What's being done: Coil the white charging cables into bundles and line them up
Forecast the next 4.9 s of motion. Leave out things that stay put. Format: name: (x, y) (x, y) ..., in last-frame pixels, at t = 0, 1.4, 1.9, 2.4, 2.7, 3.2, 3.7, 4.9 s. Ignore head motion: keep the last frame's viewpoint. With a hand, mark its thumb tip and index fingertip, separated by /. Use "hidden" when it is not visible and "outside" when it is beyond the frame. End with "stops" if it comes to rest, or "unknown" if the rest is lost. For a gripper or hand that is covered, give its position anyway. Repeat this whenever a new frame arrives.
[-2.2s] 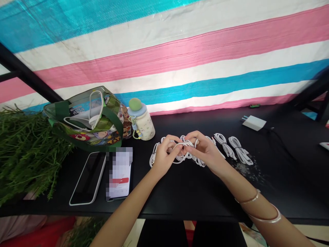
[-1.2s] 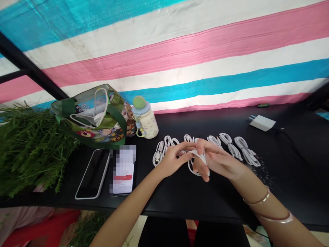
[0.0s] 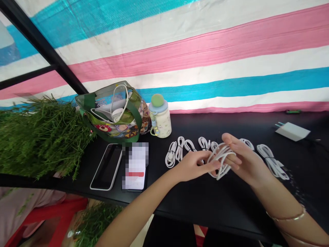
white charging cable: (220, 161) (220, 151) (220, 149) (222, 150) (221, 147) (218, 145) (211, 145) (205, 145)
left hand: (228, 163)/(217, 168) (221, 154)/(220, 155) (222, 151)/(227, 154) (218, 145)/(217, 155) (216, 143)/(217, 153) (216, 143)/(216, 147) (214, 146)/(212, 144) (204, 147)/(210, 138)
right hand: (227, 143)/(227, 147) (233, 130)/(233, 143) (234, 130)/(234, 142) (232, 133)/(227, 136) (239, 134)/(224, 133) (237, 134)/(227, 134) (235, 135)/(227, 137) (224, 134)/(218, 136)

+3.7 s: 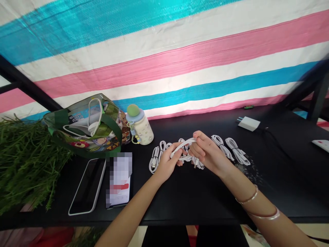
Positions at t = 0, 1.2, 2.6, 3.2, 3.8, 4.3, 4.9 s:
white charging cable: (182, 148) (179, 148) (186, 158) (190, 161) (191, 150) (188, 153) (182, 155)
left hand: (186, 148)/(186, 146) (179, 150)/(184, 141) (179, 151)/(183, 151) (183, 154)/(186, 156) (186, 159)/(183, 144) (198, 173)/(192, 168) (186, 165)/(185, 157)
right hand: (195, 137)/(193, 139) (190, 137)/(188, 139) (185, 162)/(178, 152) (190, 161)/(185, 158) (196, 141)/(193, 135) (189, 154)/(180, 147) (189, 152)/(183, 147)

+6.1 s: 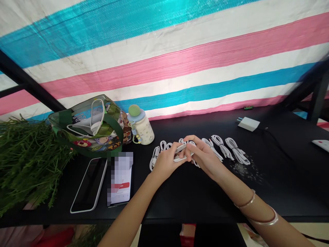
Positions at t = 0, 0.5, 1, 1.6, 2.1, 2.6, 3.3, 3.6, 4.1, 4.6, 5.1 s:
left hand: (185, 158)/(183, 148) (186, 160)/(183, 149) (192, 163)/(188, 147) (187, 151)/(184, 146) (183, 151)/(183, 148) (179, 150)/(179, 148) (173, 143)/(175, 148) (173, 143)/(175, 148) (173, 145)/(176, 148) (169, 145)/(172, 146) (172, 146)/(176, 148)
right hand: (183, 143)/(182, 143) (183, 144)/(184, 148) (187, 141)/(186, 146) (192, 137)/(192, 141) (192, 138)/(189, 143) (189, 141)/(185, 144) (185, 142)/(178, 147) (186, 142)/(179, 147) (187, 140)/(179, 147) (197, 138)/(192, 137) (194, 134)/(193, 136)

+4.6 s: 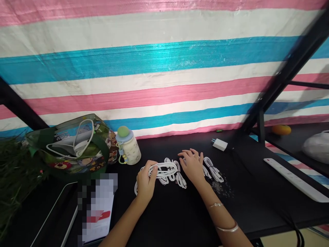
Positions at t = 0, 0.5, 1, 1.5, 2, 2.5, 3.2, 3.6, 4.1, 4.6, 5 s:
white charging cable: (163, 169) (166, 172) (171, 175) (170, 174) (169, 174) (170, 175) (166, 171) stops
left hand: (155, 165)/(158, 167) (158, 166)/(162, 168) (166, 166)/(165, 174) (165, 165)/(165, 172) (164, 165)/(164, 171) (166, 166)/(166, 174) (162, 162)/(161, 170) (159, 161)/(160, 169) stops
right hand: (181, 158)/(177, 157) (177, 155)/(176, 156) (169, 163)/(168, 166) (167, 164)/(165, 169) (164, 168)/(163, 167) (165, 168)/(165, 168) (164, 170)/(160, 165) (165, 174)/(157, 163) (164, 177)/(156, 163) (161, 177)/(158, 163) (160, 178)/(158, 164)

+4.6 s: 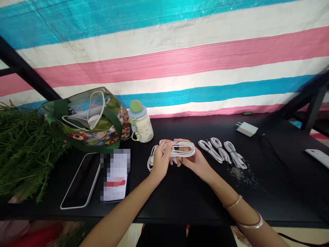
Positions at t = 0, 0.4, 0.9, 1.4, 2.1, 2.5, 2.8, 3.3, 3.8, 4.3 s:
left hand: (174, 140)/(173, 148) (173, 141)/(172, 149) (172, 141)/(172, 148) (171, 142)/(172, 148) (175, 145)/(176, 152) (176, 147)/(176, 152) (174, 145)/(178, 148) (175, 145)/(177, 147) (178, 149)/(173, 151) (179, 150)/(171, 151)
right hand: (177, 157)/(173, 142) (176, 157)/(173, 143) (175, 157)/(172, 142) (175, 162)/(172, 142) (173, 160)/(175, 144) (174, 156)/(177, 147) (178, 152)/(178, 145) (179, 152)/(181, 144) (178, 156)/(183, 145) (176, 156)/(182, 148)

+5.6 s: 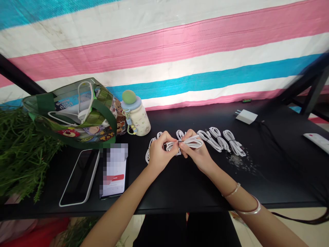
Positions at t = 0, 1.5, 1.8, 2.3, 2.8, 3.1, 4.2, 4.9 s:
black twist tie: (180, 141) (182, 140) (181, 140) (182, 141) (182, 141) (182, 141) (182, 143) (182, 149)
left hand: (175, 143)/(172, 147) (177, 141)/(182, 142) (177, 141)/(182, 142) (177, 141)/(182, 143) (178, 141)/(182, 142) (178, 142)/(183, 142) (179, 143)/(183, 143) (181, 147)/(181, 148)
right hand: (179, 142)/(184, 143) (177, 143)/(187, 139) (177, 144)/(187, 141) (179, 143)/(189, 143) (181, 143)/(186, 143) (180, 143)/(185, 143) (179, 145)/(185, 145) (181, 154)/(185, 150)

